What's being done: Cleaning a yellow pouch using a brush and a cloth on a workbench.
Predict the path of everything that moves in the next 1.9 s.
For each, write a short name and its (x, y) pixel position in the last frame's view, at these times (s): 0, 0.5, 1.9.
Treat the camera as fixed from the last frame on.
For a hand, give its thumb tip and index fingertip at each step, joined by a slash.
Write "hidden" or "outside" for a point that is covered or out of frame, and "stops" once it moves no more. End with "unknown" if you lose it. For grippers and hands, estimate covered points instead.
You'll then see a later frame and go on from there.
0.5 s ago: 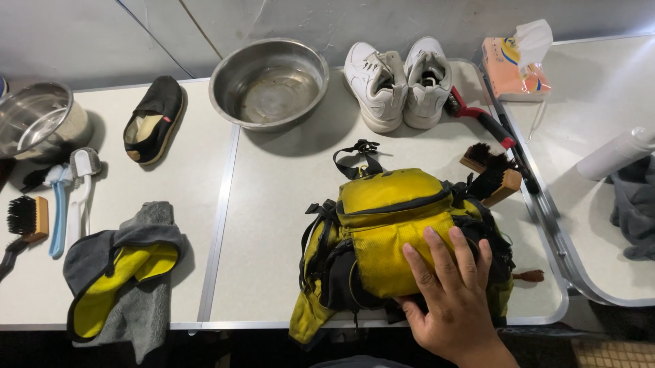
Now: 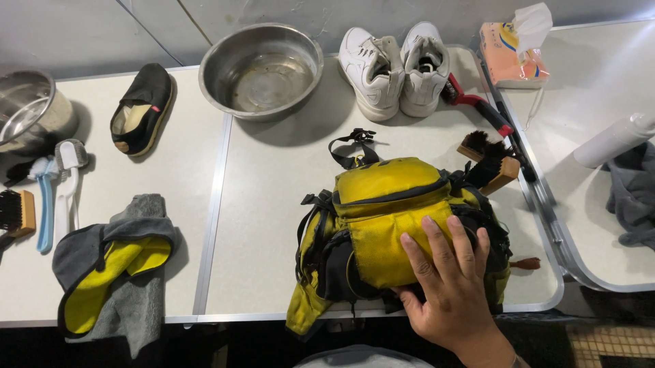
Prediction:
yellow and black pouch: (399, 230) (398, 227) (366, 213)
right hand: (397, 288)/(405, 237) (399, 286)/(411, 237) (440, 244)/(433, 242)

